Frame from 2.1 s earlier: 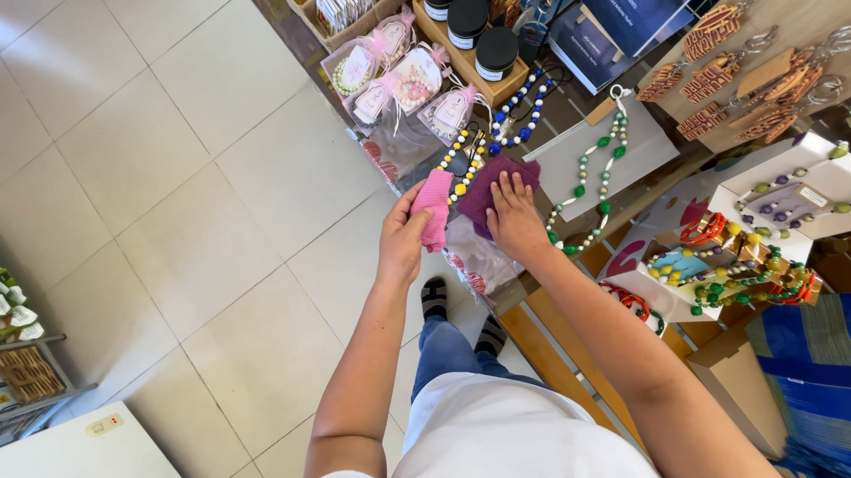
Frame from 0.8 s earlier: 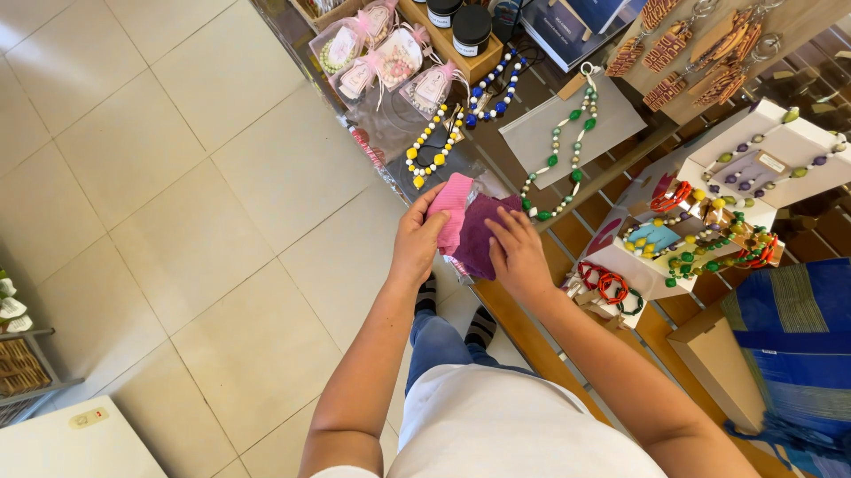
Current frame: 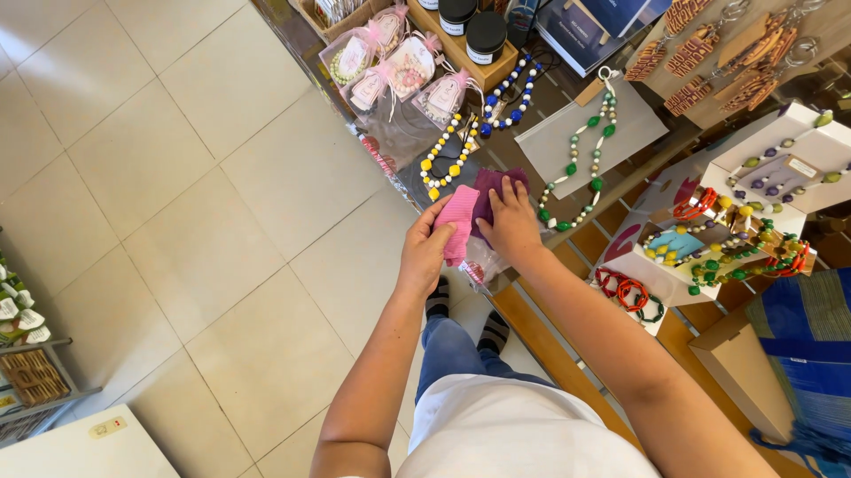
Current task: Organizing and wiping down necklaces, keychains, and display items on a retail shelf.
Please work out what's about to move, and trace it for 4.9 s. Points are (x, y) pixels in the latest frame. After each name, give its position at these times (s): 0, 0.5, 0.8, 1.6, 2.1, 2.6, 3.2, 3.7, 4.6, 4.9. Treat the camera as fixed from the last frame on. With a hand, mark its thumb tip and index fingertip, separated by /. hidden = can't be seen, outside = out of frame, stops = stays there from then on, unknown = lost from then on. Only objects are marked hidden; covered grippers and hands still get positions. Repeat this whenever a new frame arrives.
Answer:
pink cloth: (456, 222) (439, 175) (437, 146) (443, 125) (443, 127) (461, 146) (566, 187) (566, 185) (564, 164) (586, 171)
purple cloth: (497, 199) (503, 169) (497, 163) (494, 195) (492, 181) (495, 201) (485, 223) stops
left hand: (452, 224)/(454, 197) (434, 177)/(440, 154) (432, 145)/(441, 122) (437, 123)/(452, 103) (437, 126)/(452, 105) (457, 137)/(471, 123) (581, 161)/(567, 160) (563, 162)/(555, 157) (571, 139)/(560, 129) (594, 147)/(591, 126)
right hand: (479, 223)/(493, 190) (496, 177)/(514, 153) (483, 170)/(497, 144) (467, 205)/(486, 181) (466, 190)/(484, 164) (470, 221)/(480, 191) (601, 167)/(611, 155) (603, 174)/(617, 148) (609, 160)/(622, 127) (606, 157)/(615, 124)

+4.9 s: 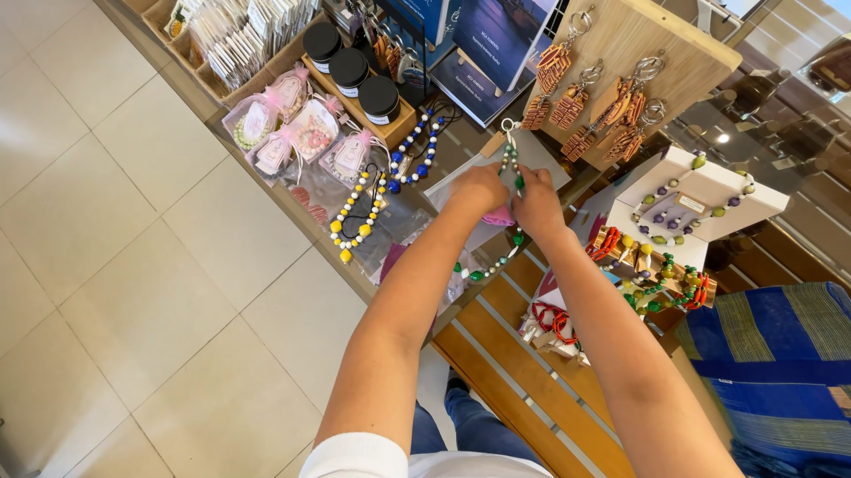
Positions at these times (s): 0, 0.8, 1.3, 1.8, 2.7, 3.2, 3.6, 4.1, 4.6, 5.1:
pink cloth: (496, 214) (475, 226) (398, 262) (349, 241) (340, 205) (348, 207) (343, 210) (293, 187) (291, 193) (295, 176)
green and white bead necklace: (500, 206) (488, 203) (475, 192) stops
blue and white bead necklace: (414, 149) (414, 149) (414, 149) (414, 149) (410, 134) (407, 144) (406, 132) (403, 139) stops
left hand: (498, 191)/(497, 169) (477, 201)/(460, 196) (392, 276)/(384, 247) (342, 238)/(349, 224) (334, 216)/(336, 192) (342, 217)/(343, 194) (339, 221)/(337, 197) (297, 203)/(288, 176) (290, 215)/(289, 185) (287, 199)/(293, 177)
right hand: (516, 197)/(520, 165) (505, 194)/(510, 163) (403, 266)/(397, 259) (366, 238)/(368, 234) (388, 183)/(401, 157) (394, 195)/(406, 170) (363, 186)/(366, 162) (364, 183)/(367, 162) (328, 179)/(331, 164) (322, 176)/(325, 166)

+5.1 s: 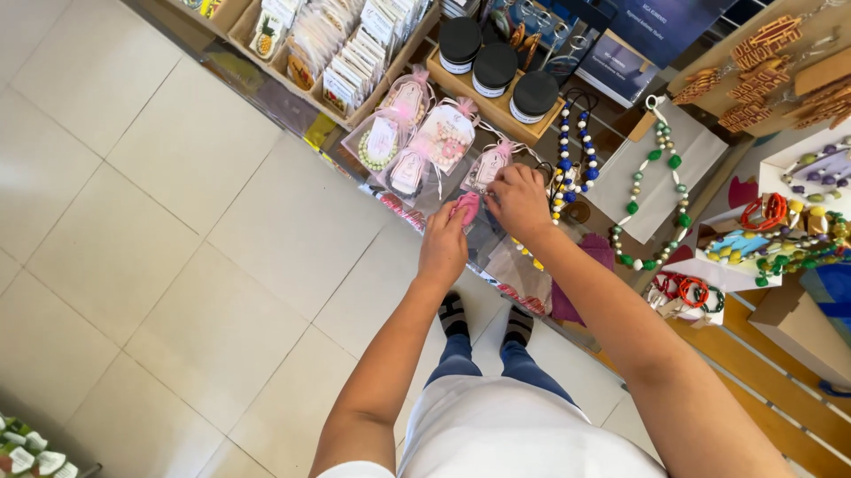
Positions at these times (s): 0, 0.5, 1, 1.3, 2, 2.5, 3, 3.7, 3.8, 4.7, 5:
pink cloth: (467, 207) (484, 181) (500, 169) (478, 213) (475, 228) (484, 250) (377, 168) (399, 176) (417, 189) (414, 181) (409, 179)
yellow and white bead necklace: (537, 226) (537, 226) (537, 226) (537, 226) (545, 204) (538, 200) (533, 220) stops
small pink organza pouch: (489, 165) (525, 164) (525, 158) (501, 159) (494, 162) stops
small pink organza pouch: (408, 169) (408, 169) (408, 169) (408, 169) (408, 169) (408, 169) (408, 169) (477, 214) (485, 215) (476, 209) (468, 212)
left hand: (460, 232)/(465, 209) (477, 208)/(483, 180) (488, 195)/(501, 169) (462, 238)/(474, 212) (464, 251)/(476, 229) (466, 259)/(483, 241) (365, 179)/(372, 158) (386, 200)/(399, 175) (399, 220)/(422, 190) (402, 208)/(414, 182) (396, 202)/(409, 174)
right hand: (489, 201)/(491, 191) (523, 182)/(529, 175) (532, 177)/(539, 170) (502, 185)/(508, 176) (504, 220)/(499, 212) (504, 231)/(500, 220) (425, 185)/(433, 183) (484, 224)/(494, 226) (495, 225)/(508, 221) (446, 233)/(461, 210) (434, 189)/(431, 171)

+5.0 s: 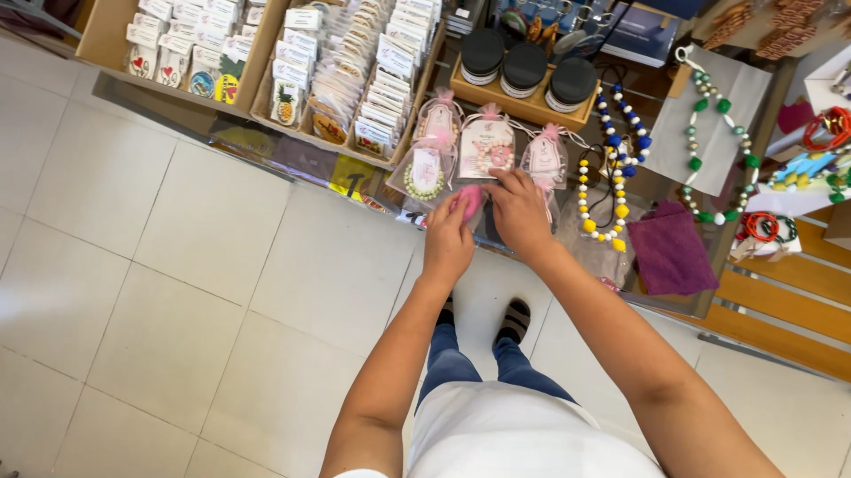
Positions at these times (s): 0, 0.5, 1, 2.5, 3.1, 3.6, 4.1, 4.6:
pink cloth: (468, 200) (420, 192) (411, 201) (418, 174) (431, 202) (394, 202) (421, 210) (489, 226)
small pink organza pouch: (549, 202) (549, 202) (549, 202) (549, 202) (549, 202) (549, 202) (549, 202) (527, 211)
organza pouch with green bracelet: (424, 173) (424, 173) (416, 173) (526, 194) (481, 201) (436, 185) stops
left hand: (462, 226)/(467, 196) (414, 217)/(416, 188) (397, 217)/(405, 193) (424, 202)/(421, 173) (430, 232)/(432, 203) (392, 227)/(395, 199) (418, 239)/(420, 210) (477, 250)/(488, 224)
right hand: (494, 202)/(486, 187) (472, 185)/(465, 164) (430, 173)/(444, 162) (553, 185)/(559, 185) (502, 186)/(507, 187) (451, 174)/(458, 175) (494, 180)/(499, 170) (535, 222)/(554, 210)

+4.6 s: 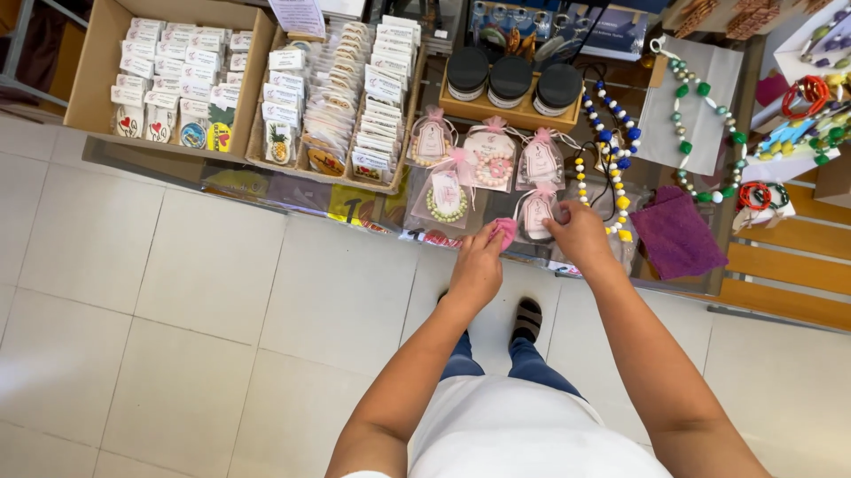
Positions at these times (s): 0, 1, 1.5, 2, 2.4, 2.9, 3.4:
pink cloth: (503, 232) (540, 249) (548, 211) (569, 228) (574, 220) (581, 205) (616, 222)
yellow and white bead necklace: (602, 190) (602, 190) (601, 187) (595, 187) (589, 187) (584, 182) (604, 184)
small pink organza pouch: (536, 212) (490, 201) stops
left hand: (494, 258)/(502, 231) (535, 280)/(538, 248) (549, 230)/(548, 206) (563, 247)/(565, 223) (575, 238)/(568, 214) (593, 221)/(579, 204) (627, 246)/(616, 222)
right hand: (545, 222)/(561, 207) (553, 213)/(553, 204) (613, 240)/(611, 221) (630, 207)/(626, 199) (622, 184)/(621, 174) (608, 188)/(603, 168) (633, 203)/(624, 183)

